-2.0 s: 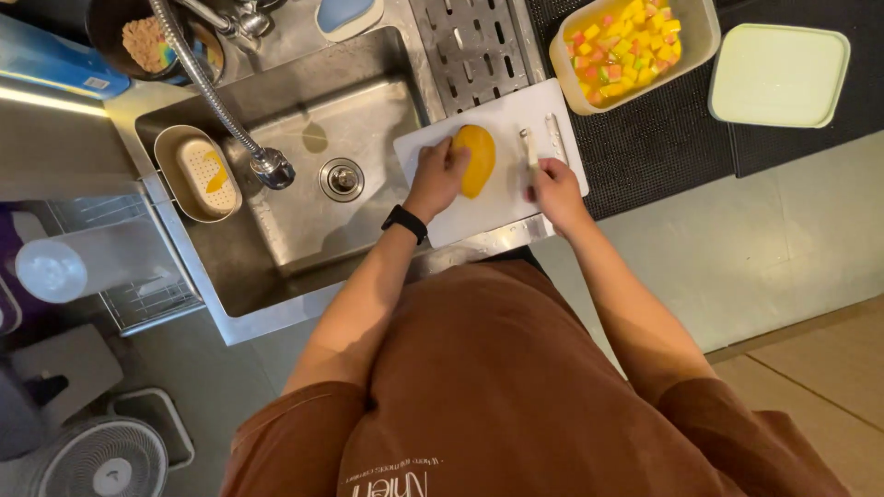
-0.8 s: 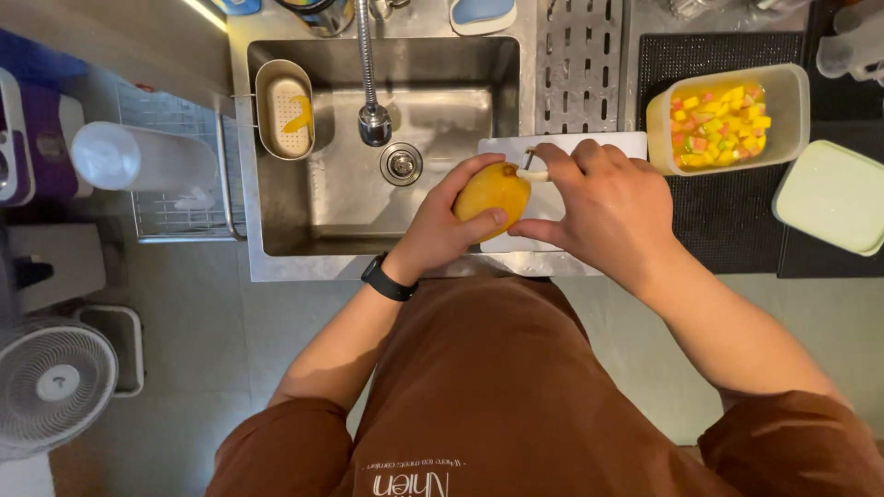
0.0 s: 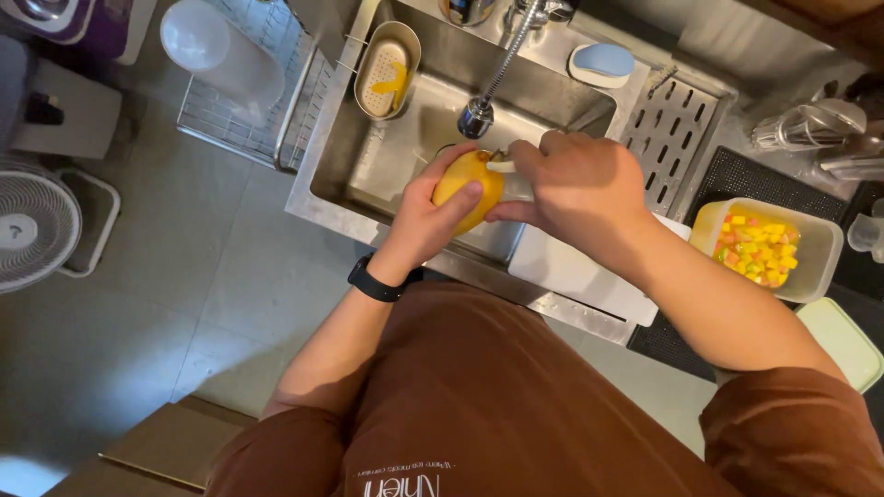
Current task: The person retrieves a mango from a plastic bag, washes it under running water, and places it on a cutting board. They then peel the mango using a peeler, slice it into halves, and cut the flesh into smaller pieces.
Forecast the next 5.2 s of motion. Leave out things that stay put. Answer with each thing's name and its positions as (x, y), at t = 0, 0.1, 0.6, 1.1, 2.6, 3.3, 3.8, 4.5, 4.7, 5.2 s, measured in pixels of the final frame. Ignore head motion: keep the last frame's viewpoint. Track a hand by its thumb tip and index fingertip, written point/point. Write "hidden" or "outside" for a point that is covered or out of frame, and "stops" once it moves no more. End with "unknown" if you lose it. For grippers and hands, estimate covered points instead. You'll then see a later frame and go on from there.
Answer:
yellow mango: (468, 188) (441, 168) (367, 68) (360, 46) (353, 95) (357, 37) (355, 82) (352, 59) (355, 52) (353, 50)
white peeler with green handle: (503, 164) (474, 147) (391, 88) (409, 106) (374, 57) (385, 77) (387, 43) (373, 61) (374, 73) (382, 95)
left hand: (479, 184)/(472, 142) (451, 160)/(446, 124) (348, 42)/(351, 46) (322, 16)/(354, 28) (347, 45)/(371, 73) (314, 15)/(352, 24) (327, 41)/(355, 51) (323, 24)/(353, 39) (316, 18)/(354, 39) (313, 22)/(348, 38)
right hand: (492, 209)/(529, 160) (466, 189)/(506, 155) (401, 114)/(412, 110) (397, 114)/(409, 114) (353, 118)/(383, 56) (371, 85)/(407, 91) (357, 112)/(398, 48) (370, 83)/(397, 74) (390, 92)/(400, 89) (396, 114)/(399, 106)

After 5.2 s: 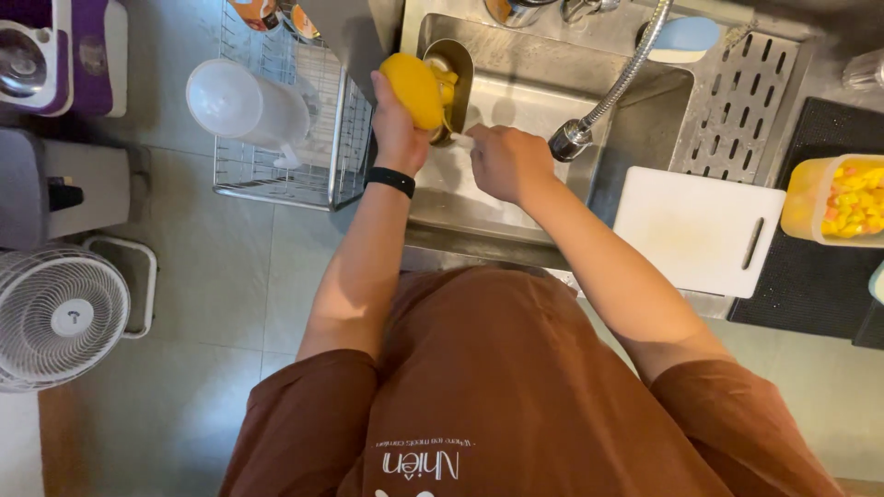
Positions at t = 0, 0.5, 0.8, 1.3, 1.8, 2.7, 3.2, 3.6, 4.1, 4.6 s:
yellow mango: (413, 91) (407, 109) (413, 109) (404, 125) (407, 101) (447, 137) (447, 138) (445, 117) (405, 98) (435, 146)
white peeler with green handle: (460, 137) (475, 98) (470, 88) (455, 76) (433, 113) (482, 103) (475, 114) (470, 125) (462, 117) (453, 109)
left hand: (373, 76)/(401, 75) (363, 91)/(398, 81) (367, 84)/(413, 79) (363, 95)/(396, 95) (367, 77)/(396, 80) (403, 95)/(456, 102) (456, 126)/(459, 120) (434, 91)/(452, 92) (391, 72)/(408, 79) (441, 130)/(449, 127)
right hand: (482, 156)/(477, 143) (459, 116)/(456, 105) (441, 105)/(447, 85) (454, 102)/(447, 66) (438, 172)/(460, 116) (459, 169)/(477, 88) (456, 170)/(491, 115) (455, 175)/(491, 125) (450, 154)/(494, 165) (446, 187)/(482, 117)

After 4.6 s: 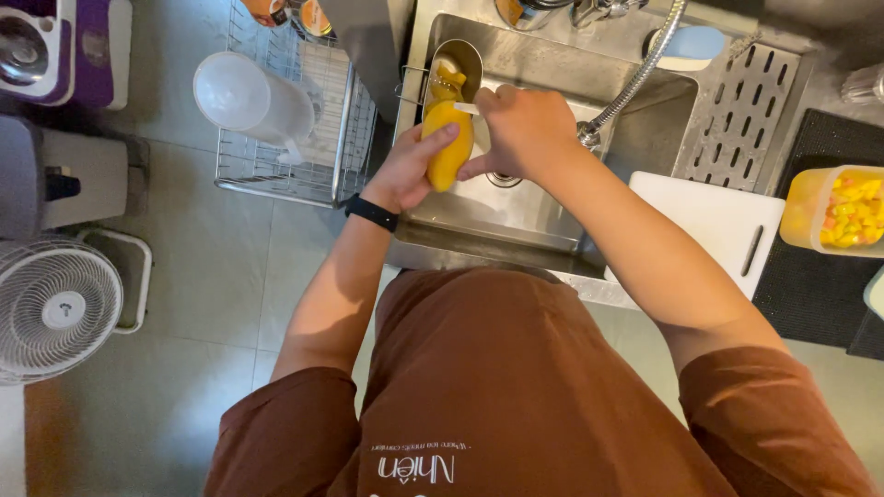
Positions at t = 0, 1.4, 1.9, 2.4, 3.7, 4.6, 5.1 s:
yellow mango: (447, 144) (437, 129) (437, 149) (443, 136) (456, 141) (431, 85) (445, 114)
white peeler with green handle: (467, 108) (528, 102) (481, 108) (472, 117) (477, 102) (469, 155) (470, 95)
left hand: (455, 127)/(462, 126) (417, 105)/(439, 102) (416, 122)/(446, 120) (446, 112)/(452, 119) (452, 120)/(462, 121) (410, 57)/(421, 60) (445, 82)/(446, 88)
right hand: (457, 185)/(495, 117) (478, 103)/(478, 101) (458, 177)/(489, 94) (470, 162)/(498, 122) (464, 179)/(502, 108) (494, 173)/(487, 169) (456, 173)/(492, 106)

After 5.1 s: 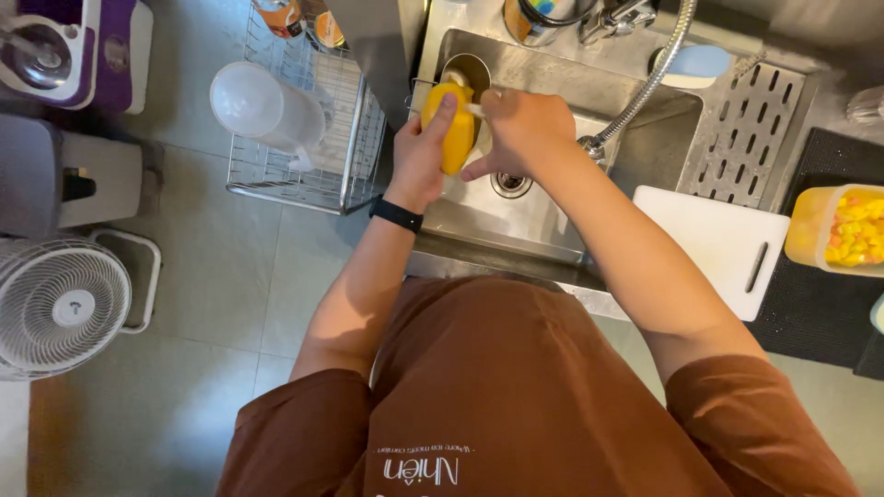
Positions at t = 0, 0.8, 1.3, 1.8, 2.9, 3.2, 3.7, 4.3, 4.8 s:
yellow mango: (450, 127) (457, 122) (436, 104) (419, 93) (452, 159) (443, 131) (432, 100) (428, 142) (435, 150)
white peeler with green handle: (475, 109) (477, 83) (463, 137) (476, 160) (480, 133) (466, 152) (464, 156) (504, 106) (462, 124)
left hand: (451, 96)/(452, 102) (466, 97)/(465, 100) (430, 78)/(436, 87) (393, 71)/(410, 73) (443, 137)/(455, 132) (446, 105)/(445, 107) (407, 75)/(423, 75) (407, 117)/(430, 109) (444, 125)/(442, 125)
right hand: (460, 184)/(496, 120) (500, 131)/(502, 96) (493, 154)/(486, 143) (492, 183)/(488, 161) (456, 206)/(488, 122) (464, 173)/(495, 153) (465, 162)/(491, 162) (464, 114)/(469, 113) (452, 198)/(490, 136)

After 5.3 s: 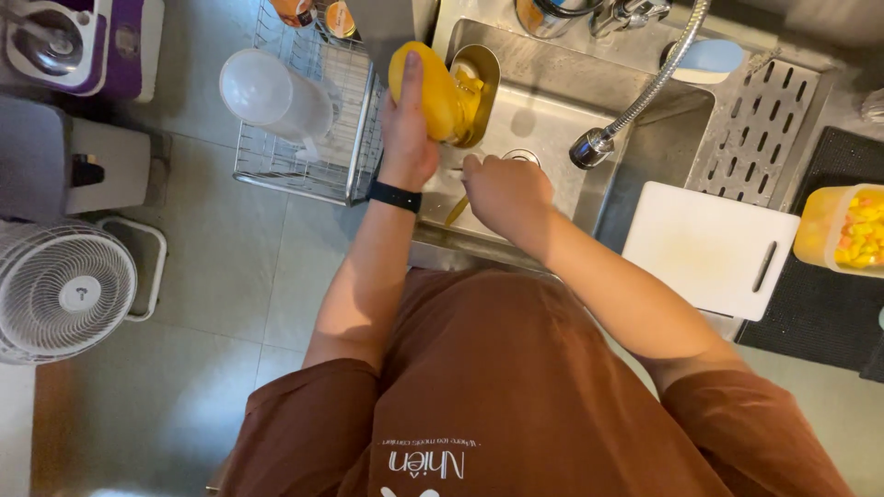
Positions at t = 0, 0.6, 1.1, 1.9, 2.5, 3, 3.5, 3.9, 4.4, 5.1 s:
yellow mango: (427, 91) (447, 118) (427, 84) (443, 134) (453, 134) (451, 104) (443, 118) (444, 119) (423, 85) (414, 163)
white peeler with green handle: (459, 173) (472, 117) (466, 153) (500, 85) (475, 121) (471, 133) (479, 99) (462, 115) (476, 134) (497, 101)
left hand: (410, 64)/(419, 70) (449, 83)/(456, 89) (399, 53)/(423, 55) (394, 108)/(458, 110) (454, 106)/(466, 113) (427, 75)/(457, 72) (418, 84)/(448, 89) (436, 81)/(456, 86) (395, 59)/(418, 55) (382, 141)/(431, 135)
right hand: (481, 184)/(484, 174) (462, 160)/(502, 125) (493, 168)/(491, 160) (484, 105)/(485, 85) (467, 168)/(506, 129) (463, 157)/(495, 125) (450, 159)/(487, 89) (457, 164)/(491, 124) (476, 144)/(495, 157) (470, 110)/(493, 92)

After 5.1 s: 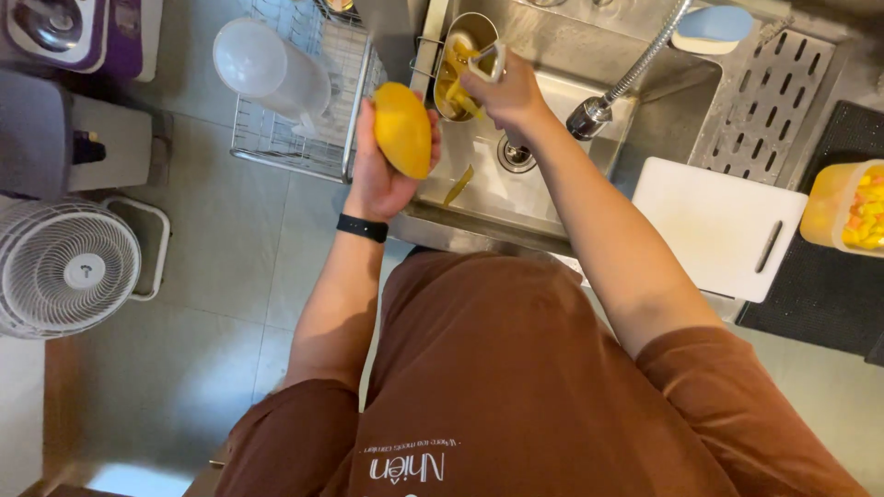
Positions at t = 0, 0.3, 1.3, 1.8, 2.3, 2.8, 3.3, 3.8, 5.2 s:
yellow mango: (402, 130) (442, 187) (731, 231) (745, 219) (707, 270) (663, 285) (694, 266) (743, 261) (773, 270)
white peeler with green handle: (489, 68) (536, 207) (743, 258) stops
large broad-bladed knife: hidden hidden hidden hidden outside outside (842, 250) (774, 339) (782, 329)
left hand: (368, 105)/(420, 101) (415, 158)/(455, 164) (696, 208)/(733, 200) (709, 194)/(744, 192) (681, 244)/(732, 210) (646, 265)/(683, 227) (678, 237)/(711, 227) (733, 228)/(763, 216) (767, 240)/(793, 214)
right hand: (461, 76)/(486, 58) (541, 227)/(547, 203) outside unknown

